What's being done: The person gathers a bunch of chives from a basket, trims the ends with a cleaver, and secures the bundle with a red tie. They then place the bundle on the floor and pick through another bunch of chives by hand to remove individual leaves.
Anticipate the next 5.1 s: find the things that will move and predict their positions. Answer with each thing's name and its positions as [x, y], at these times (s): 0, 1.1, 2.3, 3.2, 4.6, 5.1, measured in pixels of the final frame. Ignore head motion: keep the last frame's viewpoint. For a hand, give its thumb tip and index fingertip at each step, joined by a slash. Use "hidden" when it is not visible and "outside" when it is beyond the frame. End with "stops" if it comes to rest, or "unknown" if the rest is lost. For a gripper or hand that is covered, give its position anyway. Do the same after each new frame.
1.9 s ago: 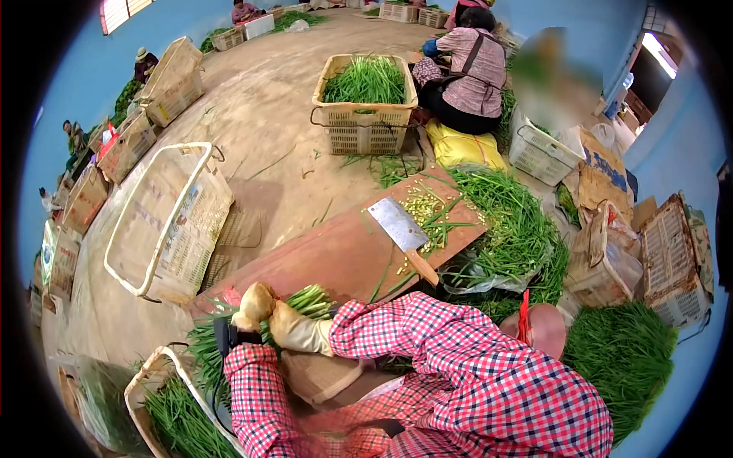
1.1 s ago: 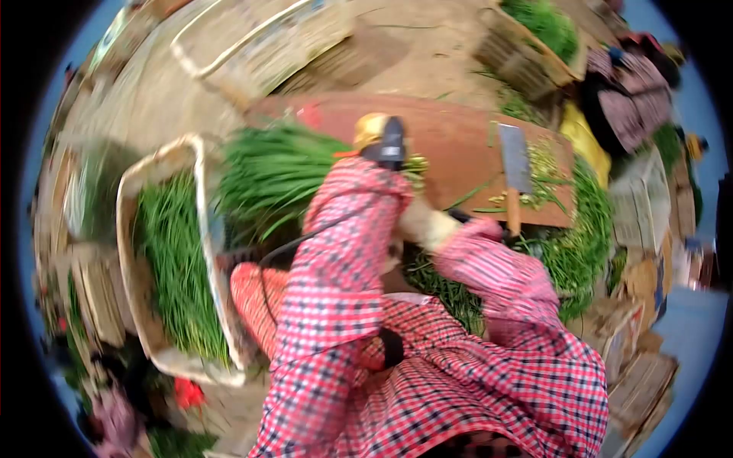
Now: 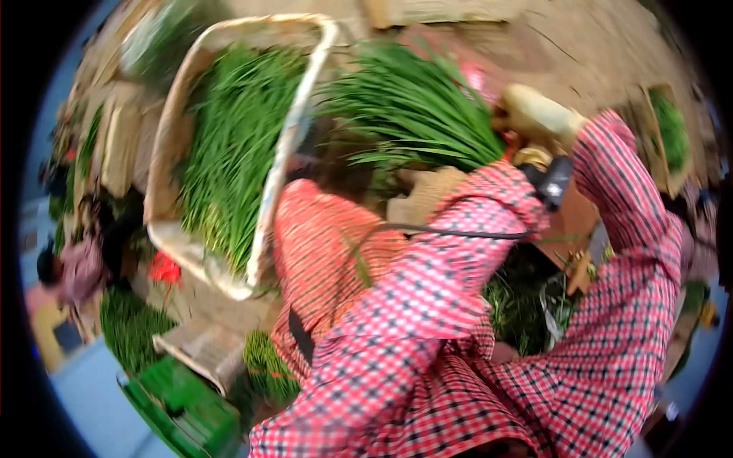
tied bundle of chives: [441, 112] [479, 135] [469, 134] [468, 148] [589, 131] [570, 130]
red tie: [510, 143] [505, 156] [494, 157] hidden [570, 173] [544, 176]
left hand: [562, 166]/[564, 155] [514, 111]/[509, 97] [508, 124]/[498, 112] [493, 202]/[536, 158] [598, 182]/[595, 142] [581, 162]/[587, 135]
right hand: [497, 125]/[505, 122] [537, 134]/[534, 127] [502, 196]/[538, 152] [567, 259]/[570, 255] [606, 173]/[604, 141] [598, 140]/[587, 102]

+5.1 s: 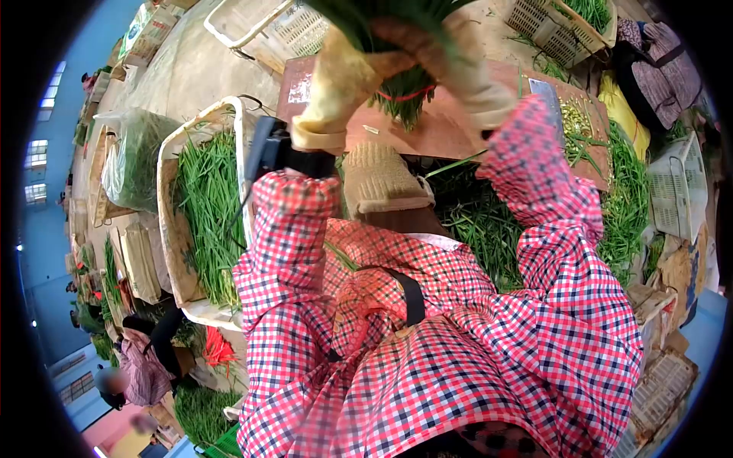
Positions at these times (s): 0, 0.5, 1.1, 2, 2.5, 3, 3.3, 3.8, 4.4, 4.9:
tied bundle of chives: [395, 40] [344, 83] [359, 99] [355, 117] [349, 119] [351, 120] [350, 121] [349, 120] [351, 117] [360, 111]
red tie: [407, 96] [387, 98] hidden hidden hidden hidden hidden hidden hidden hidden
cleaver with wooden handle: [546, 101] [549, 113] [550, 120] [503, 107] [446, 111] [450, 96] [446, 79] [451, 98] [452, 95] [438, 90]
left hand: [410, 56]/[399, 31] [328, 122]/[318, 79] [398, 139]/[404, 78] [422, 128]/[420, 69] [421, 120]/[416, 92] [418, 124]/[416, 102] [417, 124]/[416, 102] [418, 124]/[414, 101] [421, 124]/[419, 100] [423, 124]/[422, 91]
right hand: [396, 26]/[382, 6] [460, 32]/[465, 17] [537, 155]/[552, 151] [503, 165]/[518, 144] [449, 171]/[454, 160] [454, 153]/[459, 152] [448, 121]/[454, 124] [455, 141]/[463, 145] [456, 134]/[462, 137] [443, 147]/[444, 139]

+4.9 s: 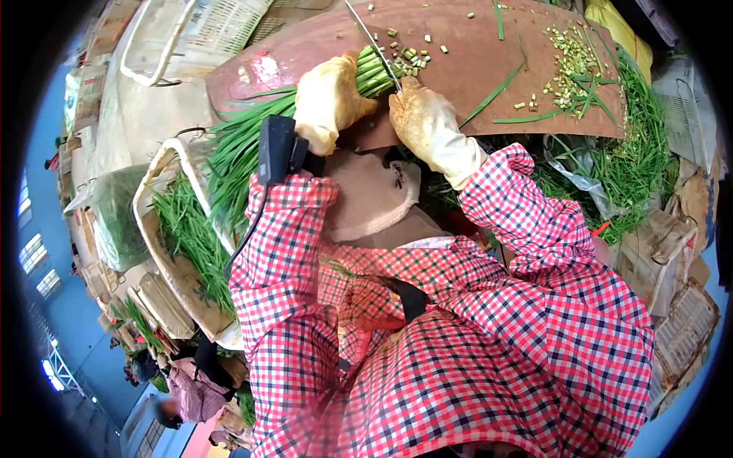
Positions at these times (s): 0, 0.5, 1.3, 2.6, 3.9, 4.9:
tied bundle of chives: [292, 112] [297, 125] [275, 214] [290, 298] [277, 372] [332, 347]
red tie: hidden [321, 111] [286, 205] [307, 267] [277, 360] [335, 333]
cleaver with wooden handle: [378, 52] [579, 57] [593, 119] [593, 119] hidden hidden
left hand: [370, 101]/[358, 60] [338, 135]/[307, 82] [305, 180]/[269, 143] [331, 240]/[302, 193] [297, 332]/[268, 312] [345, 334]/[325, 329]
right hand: [406, 115]/[404, 104] [564, 87]/[567, 88] [371, 117]/[368, 103] [353, 179]/[334, 166] [296, 294]/[284, 312] [375, 152]/[360, 141]

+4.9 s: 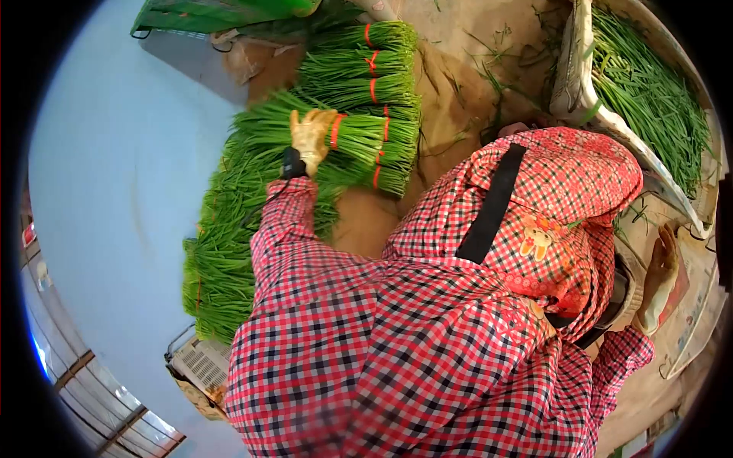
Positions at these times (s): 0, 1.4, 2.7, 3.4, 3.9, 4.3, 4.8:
tied bundle of chives: [315, 132] [342, 112] [419, 84] stops
red tie: [336, 131] [370, 111] [398, 107] stops
loose bunch of chives: hidden hidden [630, 131] [648, 143] [639, 144] [636, 151] [634, 153]
left hand: [328, 145]/[334, 114] [390, 131]/[381, 116] [499, 127]/[494, 126] [631, 131]/[636, 98] [621, 145]/[621, 127] [616, 150]/[617, 131] [613, 153]/[614, 135]
right hand: [666, 249]/[664, 232] [667, 268]/[668, 264] [619, 131]/[628, 113] [632, 138]/[630, 115] [631, 99]/[648, 80] [629, 115]/[641, 89] [629, 126]/[634, 99]

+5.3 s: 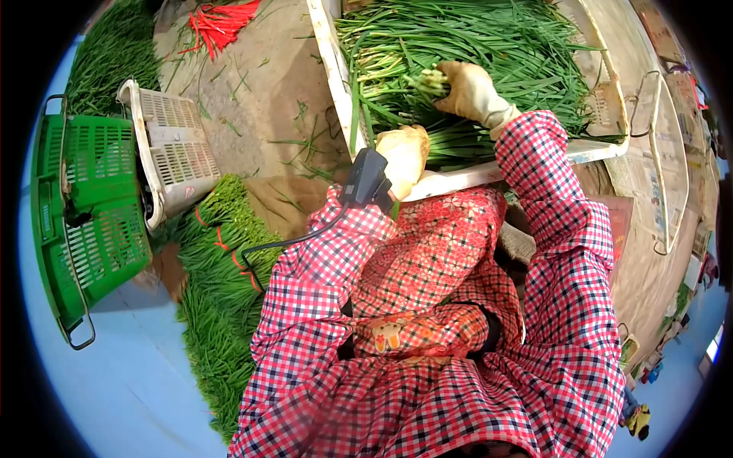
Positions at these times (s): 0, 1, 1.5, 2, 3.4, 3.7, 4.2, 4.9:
loose bunch of chives: [447, 89] [467, 90] [472, 89] [468, 102] [464, 138] [463, 123] [449, 104] [449, 115]
left hand: [419, 161]/[414, 145] [414, 66]/[418, 49] [447, 97]/[433, 84] [447, 103]/[450, 89] [415, 86]/[420, 74] [419, 84]/[417, 85] [431, 110]/[443, 101] [454, 92]/[443, 85]
right hand: [436, 102]/[436, 76] [452, 101]/[445, 67] [462, 101]/[459, 73] [463, 116]/[460, 77] [462, 146]/[457, 117] [462, 134]/[455, 86] [446, 118]/[442, 78] [448, 126]/[443, 68]

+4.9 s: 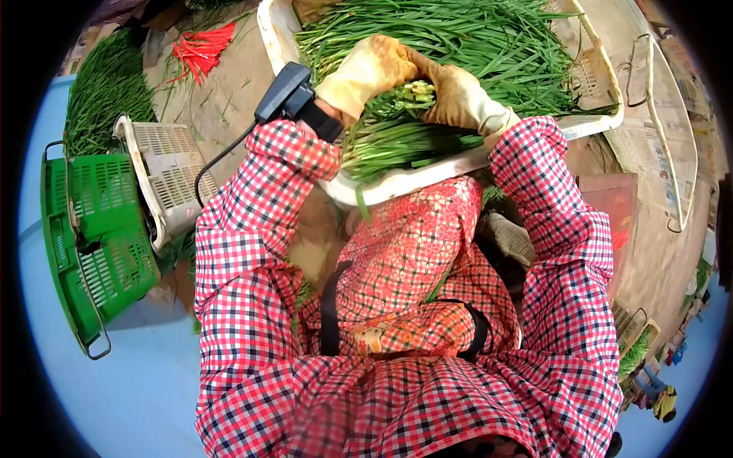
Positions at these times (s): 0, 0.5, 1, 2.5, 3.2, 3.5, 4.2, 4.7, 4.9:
loose bunch of chives: [417, 98] [440, 88] [498, 72] [589, 242] [608, 223] [634, 266] [647, 271] [656, 263] [661, 270]
left hand: [416, 72]/[406, 67] [416, 128]/[408, 88] [410, 143]/[398, 113] [577, 283]/[582, 258] [598, 253]/[601, 234] [594, 286]/[600, 263] [629, 275]/[638, 271] [636, 259]/[647, 263] [633, 276]/[643, 261]
right hand: [418, 110]/[401, 49] [436, 104]/[419, 51] [478, 83]/[477, 25] [485, 320]/[490, 310] [567, 294]/[596, 254] [645, 280]/[645, 255] [630, 272]/[644, 261] [658, 260]/[670, 255] [669, 266]/[673, 259]

